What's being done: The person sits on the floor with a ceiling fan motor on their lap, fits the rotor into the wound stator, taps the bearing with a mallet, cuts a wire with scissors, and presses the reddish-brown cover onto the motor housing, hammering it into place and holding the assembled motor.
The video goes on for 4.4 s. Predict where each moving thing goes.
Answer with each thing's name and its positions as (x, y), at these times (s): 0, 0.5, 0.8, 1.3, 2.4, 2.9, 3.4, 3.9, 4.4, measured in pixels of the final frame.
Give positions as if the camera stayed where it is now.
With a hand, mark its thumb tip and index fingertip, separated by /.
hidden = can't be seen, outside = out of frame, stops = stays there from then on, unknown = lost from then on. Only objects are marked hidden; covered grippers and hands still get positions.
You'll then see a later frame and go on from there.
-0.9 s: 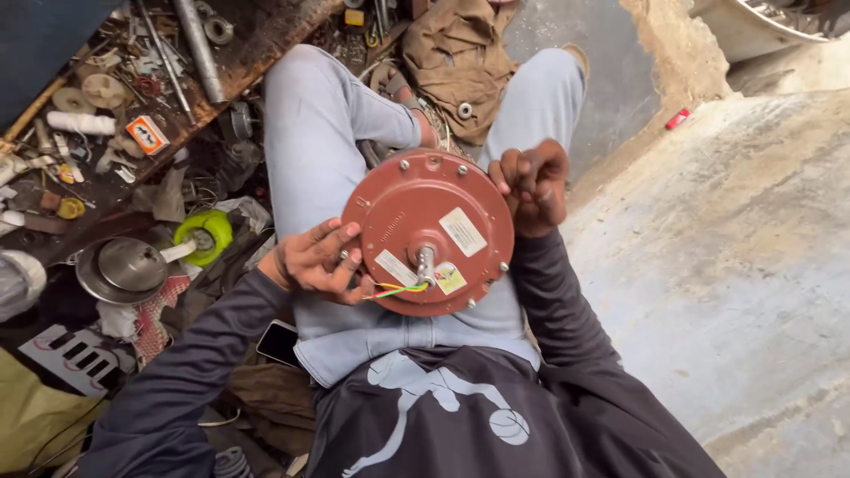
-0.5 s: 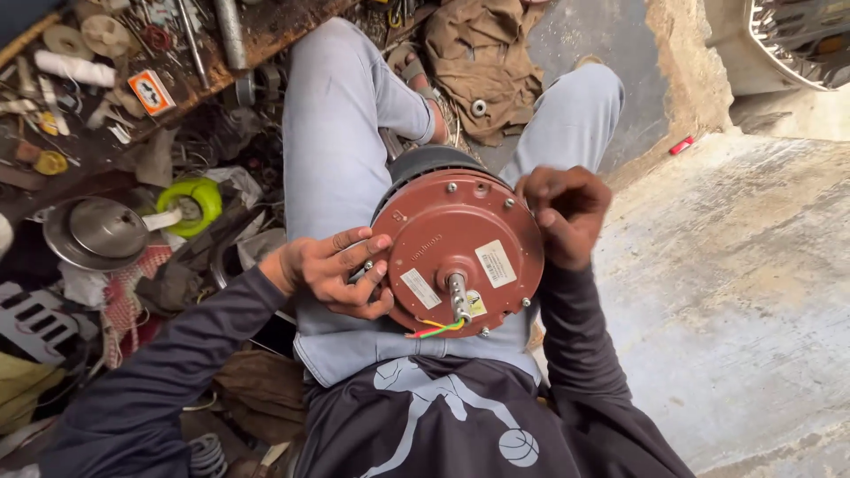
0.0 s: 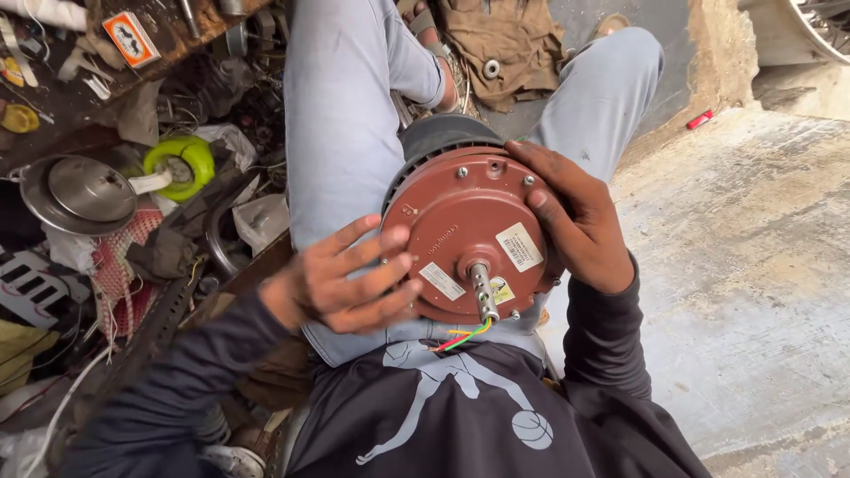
reddish-brown ceiling fan motor: (469, 239) (469, 234) (466, 226) (460, 249) (467, 248) (465, 244) (449, 233) (437, 244) (434, 251)
left hand: (404, 302)/(417, 293) (494, 272)/(458, 155) (498, 269)/(455, 147) (501, 292)/(469, 169) (498, 293)/(464, 169) (494, 293)/(464, 168) (360, 238)/(347, 171) (366, 245)/(374, 197) (367, 237)/(383, 212)
right hand: (531, 194)/(516, 150) (529, 192)/(507, 152) (524, 187)/(505, 146) (518, 196)/(500, 155) (555, 166)/(537, 126) (520, 220)/(526, 142) (514, 191)/(504, 146) (507, 220)/(501, 186) (507, 222)/(485, 199)

